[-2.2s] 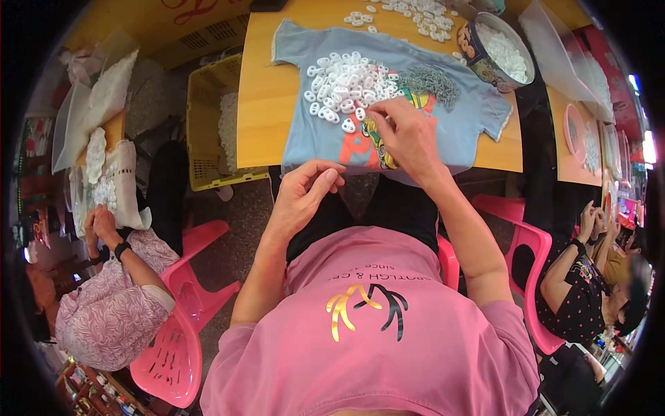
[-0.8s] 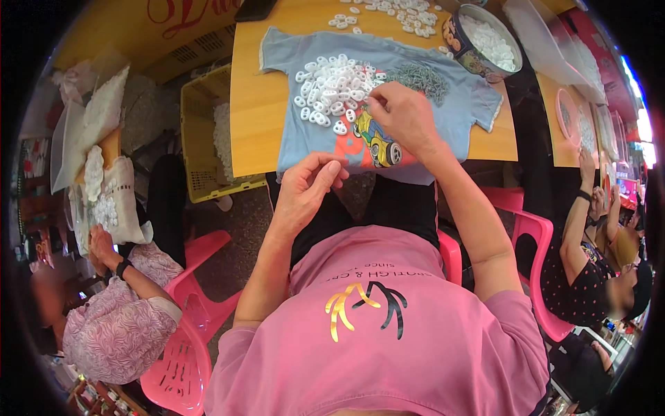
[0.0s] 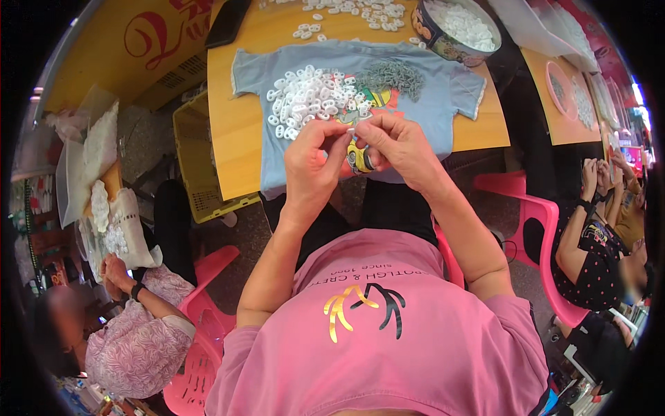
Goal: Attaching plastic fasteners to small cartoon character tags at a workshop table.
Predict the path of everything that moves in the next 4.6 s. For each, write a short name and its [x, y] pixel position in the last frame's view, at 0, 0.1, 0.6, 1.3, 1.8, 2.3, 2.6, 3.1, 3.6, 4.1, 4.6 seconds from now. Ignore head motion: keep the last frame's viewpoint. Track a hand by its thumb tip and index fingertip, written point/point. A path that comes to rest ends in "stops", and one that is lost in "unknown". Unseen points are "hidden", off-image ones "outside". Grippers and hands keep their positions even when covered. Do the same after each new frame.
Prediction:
small white plastic insert: [351, 130] [354, 131] [360, 133] [361, 142] [359, 141] [347, 139] [348, 138] [353, 128] [364, 127] [362, 128] [344, 130]
small metal spring: hidden hidden hidden hidden hidden hidden hidden [369, 114] [365, 118] [364, 124] [346, 126]
left hand: [348, 136]/[344, 129] [350, 139]/[347, 132] [355, 143]/[355, 136] [356, 145]/[354, 140] [357, 143]/[357, 140] [342, 142]/[345, 136] [344, 140]/[346, 137] [350, 131]/[350, 127] [361, 129]/[360, 130] [362, 134]/[357, 132] [344, 135]/[342, 134]
right hand: [362, 129]/[359, 136] [361, 133]/[361, 136] [367, 136]/[365, 133] [370, 146]/[365, 141] [381, 132]/[377, 131] [390, 104]/[394, 101] [391, 107]/[394, 104] [382, 115]/[374, 111] [375, 116]/[367, 122] [375, 123]/[369, 126] [356, 125]/[357, 128]

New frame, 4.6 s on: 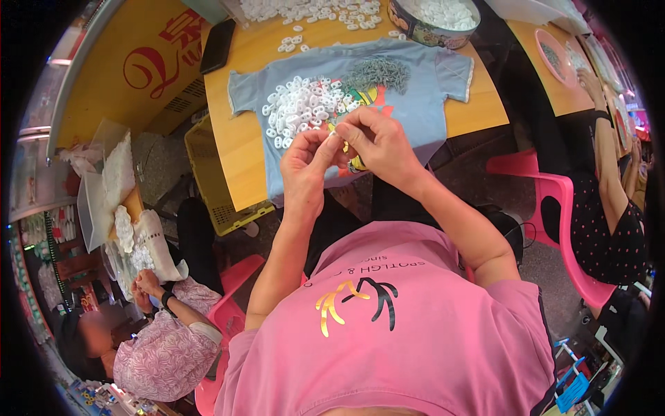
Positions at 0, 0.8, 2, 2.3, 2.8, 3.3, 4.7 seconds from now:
small white plastic insert: [335, 133] [319, 158] [309, 150] [315, 150] [322, 148] [324, 145] [207, 174]
white oval plastic shell: hidden [311, 146] [324, 139] [328, 136] [330, 138] [325, 140] [208, 173]
left hand: [334, 137]/[333, 137] [318, 163]/[320, 162] [304, 156]/[306, 148] [310, 153]/[310, 149] [319, 152]/[321, 151] [324, 149]/[326, 151] [217, 169]/[209, 160]
right hand: [344, 126]/[347, 129] [328, 152]/[333, 152] [332, 137]/[321, 128] [339, 136]/[325, 129] [341, 136]/[327, 129] [336, 142]/[326, 129] [336, 113]/[333, 104]

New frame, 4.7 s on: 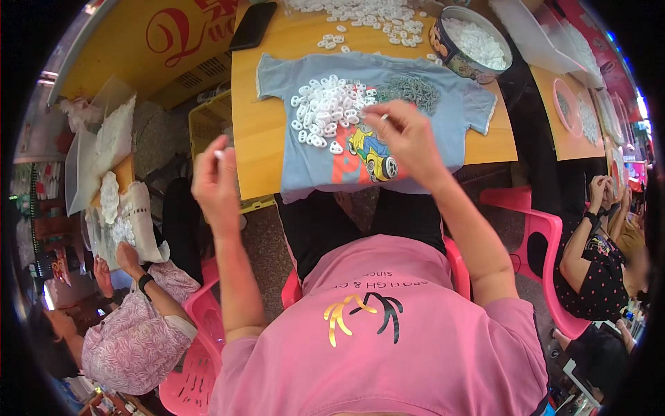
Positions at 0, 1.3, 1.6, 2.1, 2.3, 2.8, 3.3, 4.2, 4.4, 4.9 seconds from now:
small white plastic insert: [384, 116] [370, 132] [370, 145] [373, 153] [372, 156] [369, 155] [368, 155] [386, 149] stops
small metal spring: hidden hidden hidden hidden hidden hidden [420, 101] [409, 120] [398, 125] [387, 143]
left hand: [231, 151]/[224, 140] [370, 143]/[365, 136] [368, 153]/[365, 149] [369, 157]/[371, 155] [368, 159]/[369, 156] [366, 159]/[366, 156] [365, 158]/[365, 154] [383, 152]/[384, 149] [382, 149]/[382, 147] [378, 152]/[377, 149]
right hand: [370, 120]/[367, 110] [382, 131]/[375, 127] [381, 149]/[377, 146] [423, 121]/[423, 116] [427, 115]/[424, 110] [420, 109]/[423, 105] [422, 103]/[424, 101] [423, 121]/[411, 120] [416, 128]/[401, 121] [396, 140]/[386, 139]

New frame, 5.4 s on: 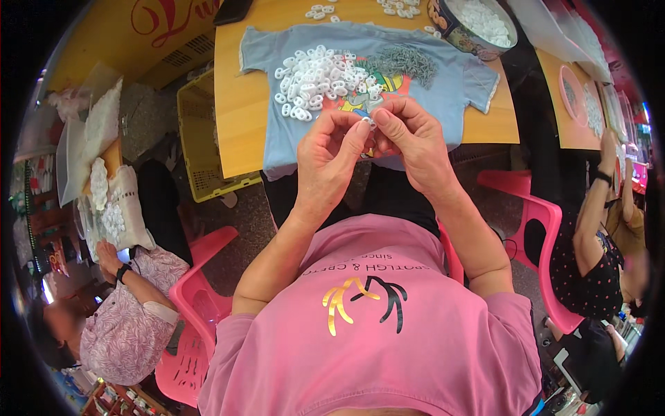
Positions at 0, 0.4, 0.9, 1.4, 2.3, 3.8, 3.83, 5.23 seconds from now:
small white plastic insert: [368, 122] [366, 121] [366, 121] [362, 118] [356, 113] [354, 135] [354, 135] [326, 117]
right hand: [381, 113]/[376, 113] [382, 113]/[375, 113] [380, 114]/[372, 114] [383, 110]/[372, 114] [368, 114]/[363, 113] [362, 129]/[372, 126] [362, 132]/[371, 130] [357, 90]/[345, 90]

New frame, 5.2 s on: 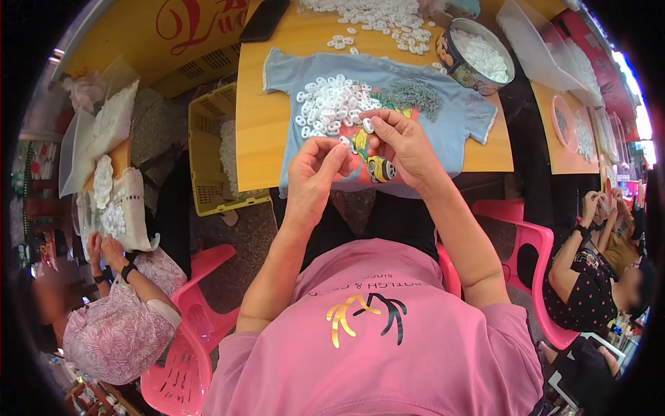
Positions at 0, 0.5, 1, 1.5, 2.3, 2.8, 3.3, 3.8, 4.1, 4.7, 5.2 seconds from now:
small white plastic insert: [345, 141] [357, 144] [354, 143] [368, 148] [372, 140] [370, 138] [350, 167] [243, 150] hidden hidden hidden
white oval plastic shell: [368, 125] [370, 133] [372, 144] [383, 134] [374, 138] [371, 136] [352, 165] [243, 149] hidden hidden hidden
white plastic fastener piece: hidden hidden hidden hidden hidden hidden [348, 140] [348, 140] [344, 140] [354, 143] [384, 147]
left hand: [343, 148]/[342, 149] [353, 148]/[356, 143] [349, 145]/[352, 140] [365, 147]/[365, 146] [370, 146]/[368, 148] [365, 145]/[364, 145] [355, 173]/[375, 162] [251, 150]/[250, 137] [209, 142]/[184, 131] [347, 152]/[347, 141] [378, 153]/[376, 149]
right hand: [374, 119]/[362, 118] [377, 133]/[371, 124] [381, 152]/[379, 140] [391, 141]/[386, 127] [385, 146]/[381, 132] [380, 144]/[376, 130] [367, 166]/[366, 130] [364, 158]/[360, 142] [355, 143]/[356, 136] [360, 142]/[360, 141] [389, 151]/[388, 152]

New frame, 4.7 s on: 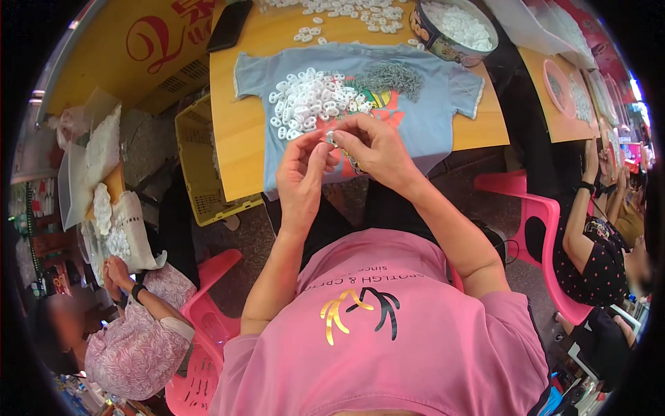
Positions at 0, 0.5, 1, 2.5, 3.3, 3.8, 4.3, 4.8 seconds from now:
white plastic fastener piece: [330, 137] [362, 137] [361, 142] stops
small metal spring: hidden hidden hidden hidden [398, 114] [396, 112] [408, 95] [412, 99]
left hand: [325, 147]/[324, 136] [358, 143]/[357, 139] [356, 145]/[353, 142] stops
right hand: [338, 135]/[339, 134] [370, 141]/[370, 140] [417, 103]/[416, 97] [406, 113]/[409, 108] [409, 114]/[413, 110] [406, 112]/[409, 106] [416, 100]/[413, 92] [418, 102]/[413, 98]

